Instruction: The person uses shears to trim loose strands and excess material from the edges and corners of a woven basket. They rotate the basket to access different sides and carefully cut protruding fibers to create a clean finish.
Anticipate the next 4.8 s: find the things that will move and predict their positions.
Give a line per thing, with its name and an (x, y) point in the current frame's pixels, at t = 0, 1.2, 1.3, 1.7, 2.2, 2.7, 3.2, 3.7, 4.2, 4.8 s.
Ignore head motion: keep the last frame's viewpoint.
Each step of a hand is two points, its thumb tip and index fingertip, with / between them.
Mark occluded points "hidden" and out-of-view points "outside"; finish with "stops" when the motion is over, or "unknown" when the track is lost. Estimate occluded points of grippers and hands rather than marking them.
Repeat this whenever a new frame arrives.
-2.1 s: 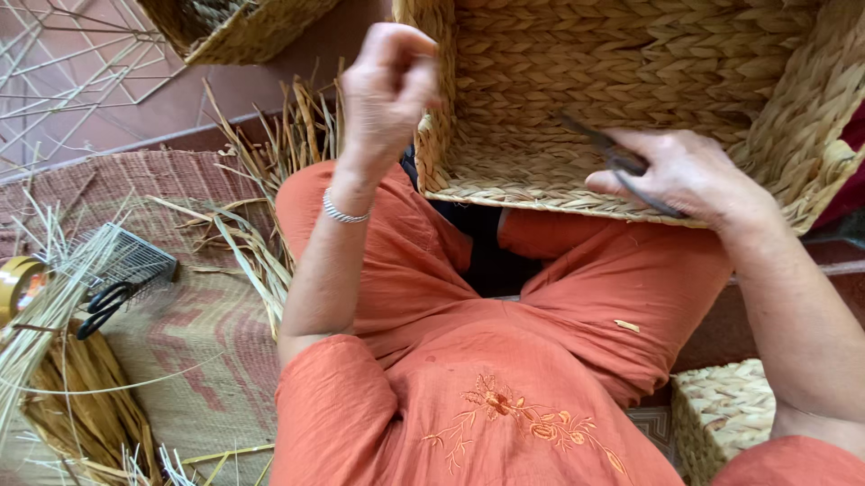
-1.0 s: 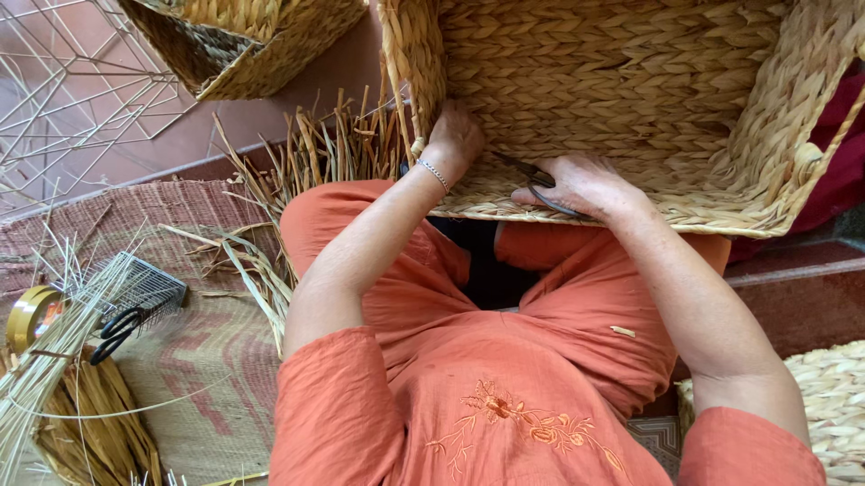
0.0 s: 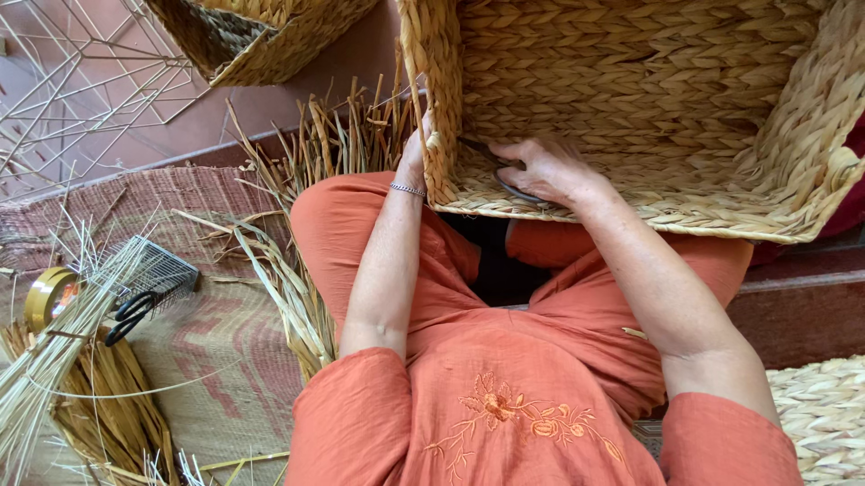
large dark metal shears: (501, 165) (544, 155) (551, 159) (613, 164) outside outside outside outside outside outside
large rectangular woven basket: (629, 105) (654, 95) (663, 90) (621, 93) (584, 95) (605, 99) (611, 97) (615, 94) (644, 83) (623, 96)
left hand: (429, 108)/(452, 120) (445, 61)/(398, 19) (440, 64)/(408, 20) (419, 76)/(399, 44) (399, 45)/(393, 37) (380, 54)/(378, 40) (390, 19)/outside (415, 14)/outside (393, 53)/(369, 8) (434, 188)/(400, 120)
right hand: (501, 177)/(493, 145) (528, 174)/(537, 135) (536, 178)/(544, 142) (593, 182)/(604, 140) outside outside outside outside outside (853, 167)/(847, 154)

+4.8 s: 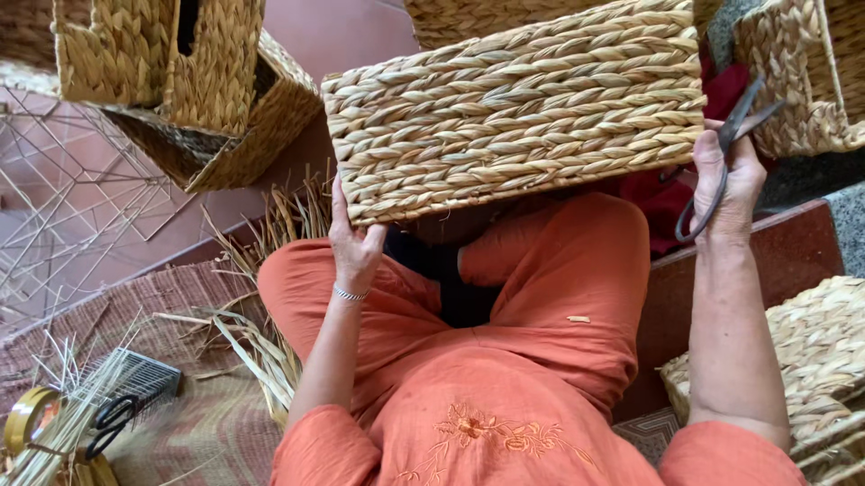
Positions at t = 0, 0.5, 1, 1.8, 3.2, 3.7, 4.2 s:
large dark metal shears: (724, 142) (638, 169) (628, 186) (619, 193) (744, 112) (722, 142) (728, 119)
large rectangular woven basket: (514, 115) (515, 116) (526, 109) (525, 111) (540, 117) (537, 130) (539, 180)
left hand: (378, 219)/(338, 166) (494, 199)/(500, 183) (540, 183)/(551, 164) (552, 188)/(555, 159) (336, 161)/(325, 143) (387, 166)/(352, 138) (392, 232)/(355, 200)
right hand: (706, 137)/(705, 129) (611, 209)/(632, 145) (604, 219)/(624, 162) (598, 221)/(612, 169) (711, 108)/(733, 95) (689, 120)/(702, 102) (705, 138)/(711, 114)

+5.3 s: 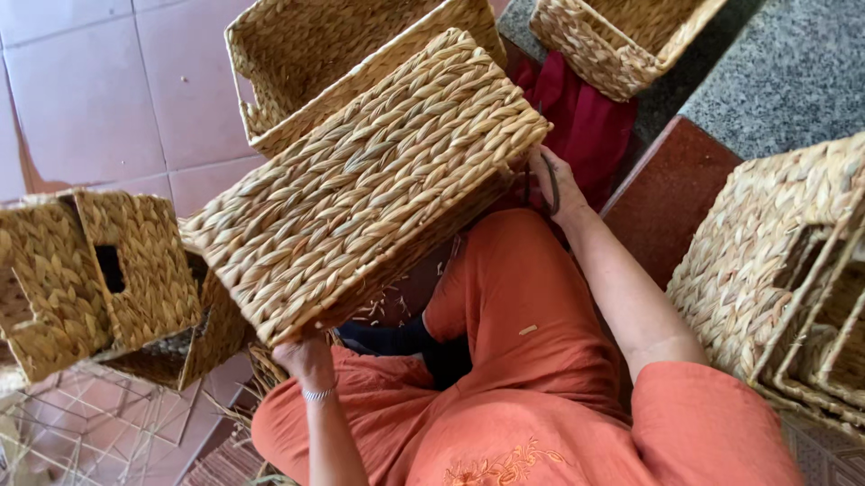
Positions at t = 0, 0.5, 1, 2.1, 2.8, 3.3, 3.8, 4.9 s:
large dark metal shears: (543, 178) (700, 102) outside outside outside (529, 48) (526, 83) (618, 177)
large rectangular woven basket: (372, 189) (462, 71) outside outside stops
woven basket with handle cutouts: (345, 61) (345, 61) (345, 61) (350, 26) (315, 33) (236, 77) (324, 126) (380, 129)
left hand: (306, 315)/(299, 303) (330, 207)/(332, 192) outside (484, 18)/outside (280, 55)/(284, 82) (258, 131)/(264, 133) (272, 109)/(333, 104) (461, 163)/(459, 134)

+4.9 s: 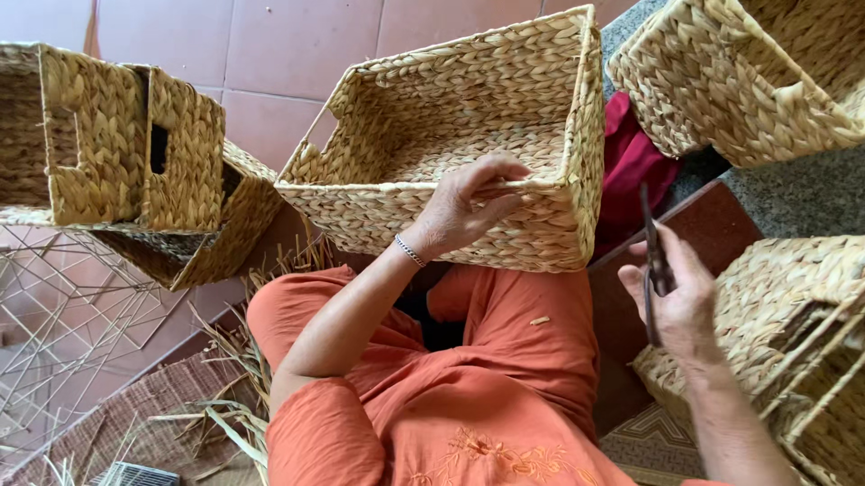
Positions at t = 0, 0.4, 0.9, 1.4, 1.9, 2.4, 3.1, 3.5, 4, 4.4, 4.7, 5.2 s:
large dark metal shears: (655, 259) (600, 229) (597, 232) (596, 233) (685, 185) (610, 241) (581, 230) (606, 221) (596, 226) (584, 224) (577, 224) (592, 229)
woven basket with handle cutouts: (453, 149) (453, 152) (453, 149) (460, 150) (470, 155) (500, 148) (494, 146) (502, 146) (519, 148) (519, 147) stops
left hand: (515, 201)/(523, 175) (515, 197)/(515, 189) (524, 199)/(521, 192) (523, 196)/(521, 189) (544, 211)/(530, 210) (539, 213)/(538, 195) (542, 214)/(541, 196) (544, 204)/(552, 181) (554, 173)/(550, 167) (532, 202)/(548, 142) (533, 209)/(547, 140) (543, 203)/(542, 150)
right hand: (618, 271)/(645, 228) (587, 261)/(600, 206) (601, 237)/(606, 198) (594, 238)/(605, 200) (681, 224)/(639, 202) (577, 261)/(609, 212) (549, 249)/(589, 198) (573, 233)/(608, 187) (564, 247)/(598, 193) (555, 238)/(589, 185) (546, 240)/(587, 188) (569, 236)/(590, 197)

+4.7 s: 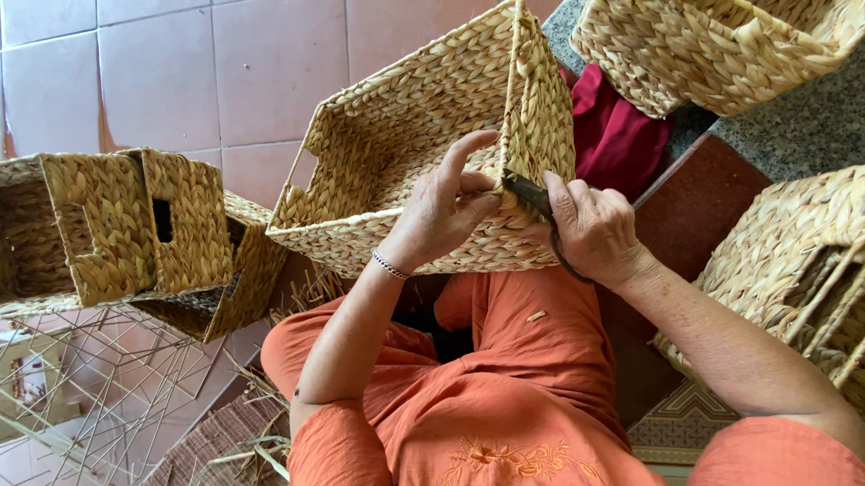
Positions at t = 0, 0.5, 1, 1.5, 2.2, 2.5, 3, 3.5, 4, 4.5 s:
large dark metal shears: (547, 205) (562, 207) (562, 202) (547, 200) (554, 203) (545, 199) (589, 187) (569, 194) (607, 193) (629, 133)
left hand: (497, 201)/(493, 130) (505, 192)/(493, 140) (497, 185)/(491, 146) (500, 193)/(497, 149) (499, 174)/(498, 175) (498, 178)/(495, 178) (484, 173)/(493, 164) (489, 184)/(501, 170) (504, 191)/(492, 192) (473, 185)/(459, 206)
right hand: (521, 227)/(550, 167) (539, 219)/(556, 175) (532, 228)/(562, 165) (530, 213)/(552, 175) (526, 230)/(551, 169) (530, 223)/(550, 181) (565, 212)/(572, 153) (579, 188)/(548, 168) (603, 225)/(587, 166) (604, 148)/(614, 135)

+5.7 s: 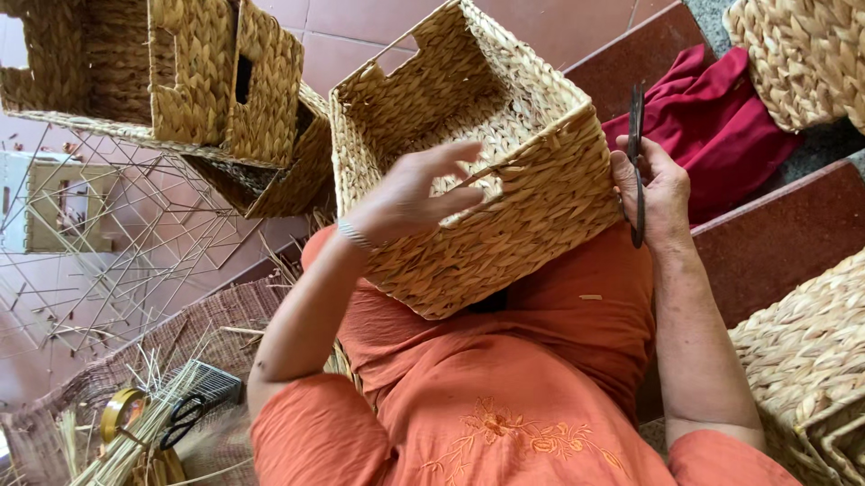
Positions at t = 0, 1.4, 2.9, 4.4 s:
large dark metal shears: (635, 151) (558, 207) (607, 116) (546, 166)
woven basket with handle cutouts: (466, 162) (464, 153) (455, 151) (444, 144)
left hand: (483, 196)/(483, 143) (513, 166)/(521, 147) (520, 151)/(521, 159) (543, 169)/(540, 168)
right hand: (611, 155)/(619, 142) (555, 233)/(563, 183) (611, 186)/(607, 87) (564, 210)/(568, 138)

